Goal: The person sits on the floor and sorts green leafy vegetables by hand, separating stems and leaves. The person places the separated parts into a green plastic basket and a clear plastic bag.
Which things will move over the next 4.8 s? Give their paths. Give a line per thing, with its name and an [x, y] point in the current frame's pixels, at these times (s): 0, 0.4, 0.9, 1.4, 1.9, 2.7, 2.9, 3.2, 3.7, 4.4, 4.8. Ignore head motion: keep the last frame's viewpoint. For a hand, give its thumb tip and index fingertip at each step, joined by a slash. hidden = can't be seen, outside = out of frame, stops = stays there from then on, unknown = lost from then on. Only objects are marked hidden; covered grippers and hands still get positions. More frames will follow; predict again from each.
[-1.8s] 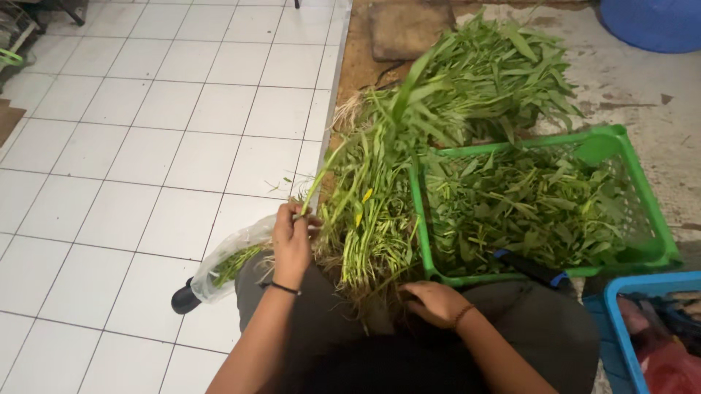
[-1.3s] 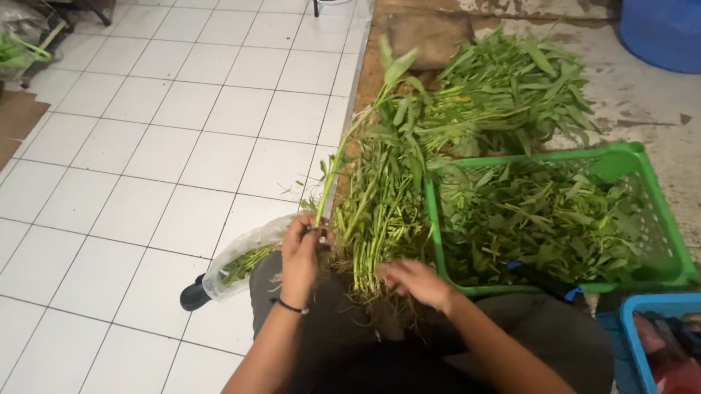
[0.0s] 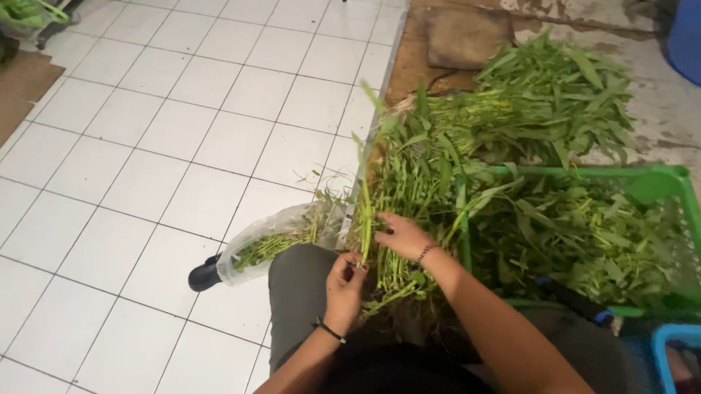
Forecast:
blue and black utility knife: [574, 301] [574, 301] [574, 301] [563, 291] [585, 300] [461, 273] [425, 271] [413, 269] [416, 259] [431, 254] [439, 251]
leafy water spinach stalk: [365, 181] [366, 187] [388, 224] [401, 204] [390, 199] [415, 210] [413, 212] [416, 209] [413, 200] [376, 190] [409, 161]
left hand: [364, 268]/[362, 260] [376, 268]/[373, 261] [394, 288]/[397, 281] [364, 278]/[362, 271] [362, 261]/[362, 257] [389, 269]/[387, 263] [388, 270]/[388, 264] [389, 271]/[389, 265] [370, 277]/[371, 268] [363, 245]/[358, 242] [363, 249]/[365, 242]
right hand: [374, 233]/[373, 216] [421, 179]/[418, 181] [405, 211]/[394, 182] [557, 300]/[568, 282] [586, 306]/[587, 291] [458, 275]/[449, 247] [423, 274]/[409, 247] [405, 262]/[397, 249] [395, 252]/[406, 254] [580, 259]/[585, 236] [427, 256]/[411, 235]

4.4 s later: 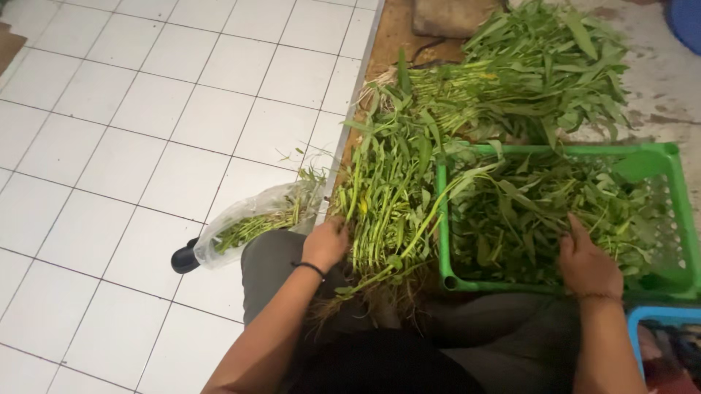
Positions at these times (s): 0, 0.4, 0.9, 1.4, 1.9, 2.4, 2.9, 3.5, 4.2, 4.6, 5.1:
blue and black utility knife: [409, 238] [418, 235] [362, 228] [357, 237] [351, 239] [347, 236] [491, 207] [568, 299] hidden hidden [449, 241]
leafy water spinach stalk: [359, 170] [391, 139] [398, 157] [393, 156] [406, 172] [408, 167] [483, 125] [610, 201] [618, 199] stops
left hand: [347, 225]/[343, 222] [347, 230]/[349, 222] [358, 234]/[361, 228] [349, 237]/[354, 236] [341, 239]/[343, 242] [330, 236]/[334, 237] [342, 225]/[342, 209] [360, 238]/[357, 219] [385, 260]/[388, 258] [378, 252]/[382, 254] [386, 274]/[395, 262]
right hand: [565, 237]/[572, 214] [410, 237]/[394, 216] [366, 228]/[358, 214] [356, 238]/[349, 221] [343, 238]/[350, 230] [332, 233]/[343, 224] [448, 206]/[459, 190] [516, 263]/[522, 245] [498, 275]/[493, 243] [413, 221]/[401, 219] [436, 231]/[431, 210]

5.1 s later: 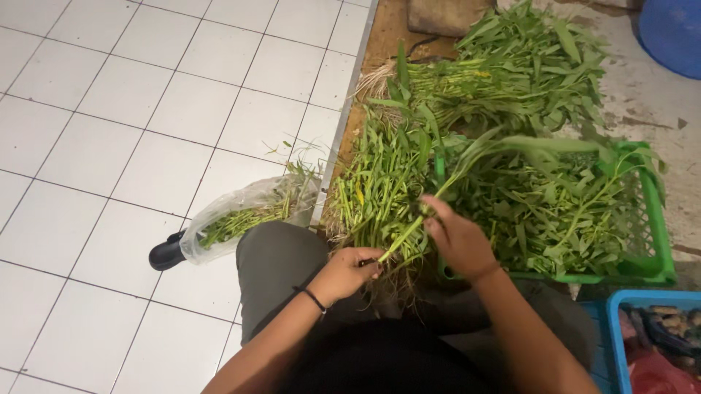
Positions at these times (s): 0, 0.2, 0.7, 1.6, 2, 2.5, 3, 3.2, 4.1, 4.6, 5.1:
blue and black utility knife: [447, 232] [423, 251] [409, 265] [510, 252] [467, 248] [411, 244] [408, 248] [403, 247] [384, 241] [404, 245] hidden
leafy water spinach stalk: [442, 190] [440, 186] [438, 184] [436, 187] [438, 192] [440, 195] [451, 207] [450, 203] [461, 223] [438, 207] [514, 182]
left hand: [378, 267]/[386, 255] [376, 264]/[384, 252] [375, 264]/[383, 245] [366, 265]/[373, 242] [368, 256]/[374, 245] [371, 261]/[379, 249] [367, 264]/[376, 253] [364, 261]/[372, 250] [354, 268]/[360, 253] [352, 256]/[359, 244] [331, 228]/[324, 206]
right hand: [429, 224]/[422, 203] [415, 251]/[408, 227] [407, 263]/[396, 238] [493, 240]/[514, 211] [463, 235]/[454, 242] [402, 238]/[390, 225] [391, 242]/[394, 239] [389, 239]/[389, 235] [371, 230]/[380, 239] [391, 239]/[385, 232] [517, 216]/[510, 201]

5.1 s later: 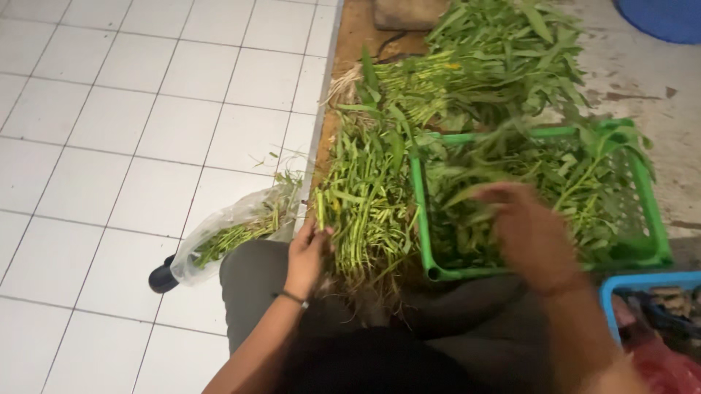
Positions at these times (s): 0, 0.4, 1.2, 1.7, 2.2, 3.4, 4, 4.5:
blue and black utility knife: hidden hidden hidden hidden [427, 197] hidden [410, 256] [413, 251]
leafy water spinach stalk: [493, 175] outside [615, 183] stops
leafy water spinach stalk: hidden hidden [366, 179] [393, 179] [413, 169] [411, 198] stops
left hand: [324, 235]/[316, 213] [347, 228]/[332, 209] [355, 237]/[354, 232] [365, 243]/[369, 239] [360, 239]/[344, 221] [381, 259]/[385, 255] [381, 261]/[385, 254] [373, 262]/[373, 251]
right hand: [503, 208]/[495, 193] [673, 224]/[670, 205] [582, 249]/[581, 216] [417, 203]/[412, 171] [404, 199]/[406, 179] [410, 240]/[401, 221] [396, 253]/[384, 234] [388, 249]/[394, 242]

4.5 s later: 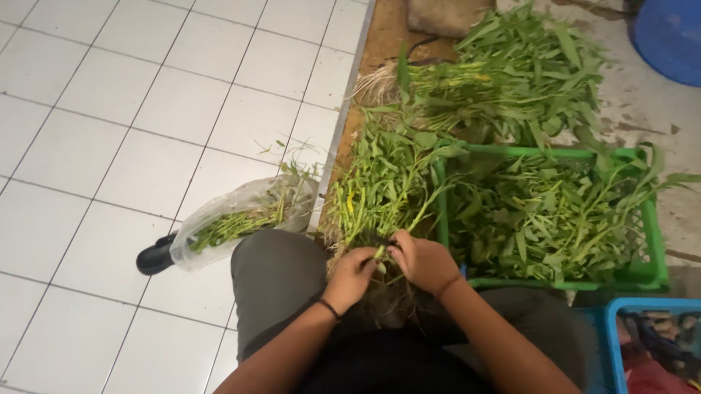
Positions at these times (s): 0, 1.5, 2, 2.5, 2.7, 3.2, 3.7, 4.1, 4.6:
blue and black utility knife: [416, 255] hidden [422, 217] [459, 214] [464, 208] [440, 223] [419, 237] [408, 236] [492, 242]
leafy water spinach stalk: [427, 204] [600, 231] stops
small bunch of water spinach stalks: hidden [389, 200] [393, 209] [435, 198] [442, 192] [426, 204] [425, 210] [418, 209] [428, 200]
left hand: [373, 262]/[374, 251] [370, 243]/[364, 235] [372, 252]/[365, 232] [386, 247]/[385, 238] [383, 250]/[381, 236] [380, 250]/[384, 245] [380, 255]/[384, 249] [376, 255]/[380, 248] [362, 249]/[365, 242]
right hand: [392, 251]/[397, 244] [520, 258]/[506, 233] [406, 197]/[411, 206] [445, 195]/[445, 195] [455, 184]/[455, 187] [421, 226]/[409, 216] [401, 231]/[397, 233] [390, 225]/[395, 230] [405, 220]/[404, 220]

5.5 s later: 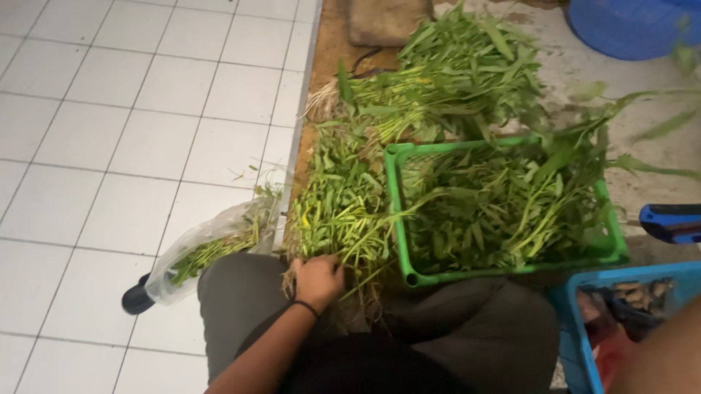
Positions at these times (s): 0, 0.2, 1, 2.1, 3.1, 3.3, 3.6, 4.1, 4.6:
blue and black utility knife: [679, 222] hidden hidden [395, 220] [416, 167] [427, 144] [397, 191] [343, 233] [349, 232]
small bunch of water spinach stalks: [641, 109] [678, 143] [554, 214] stops
leafy water spinach stalk: [367, 230] [364, 216] [364, 199] [352, 173] [378, 180] [349, 168] [296, 159] [340, 142] [350, 154]
left hand: [340, 268]/[337, 268] [337, 265]/[335, 265] [342, 248]/[344, 248] [344, 250]/[348, 247] [331, 260]/[334, 257] [326, 260]/[328, 256] [313, 251]/[315, 246] [324, 250]/[326, 248] [326, 254]/[327, 246]
right hand: outside/[681, 164] [673, 193]/[662, 179] [458, 245]/[443, 224] [371, 212]/[370, 208] [403, 133]/[402, 152] [418, 119]/[414, 130] [379, 194]/[364, 178] [326, 236]/[310, 225] [325, 234]/[335, 229]

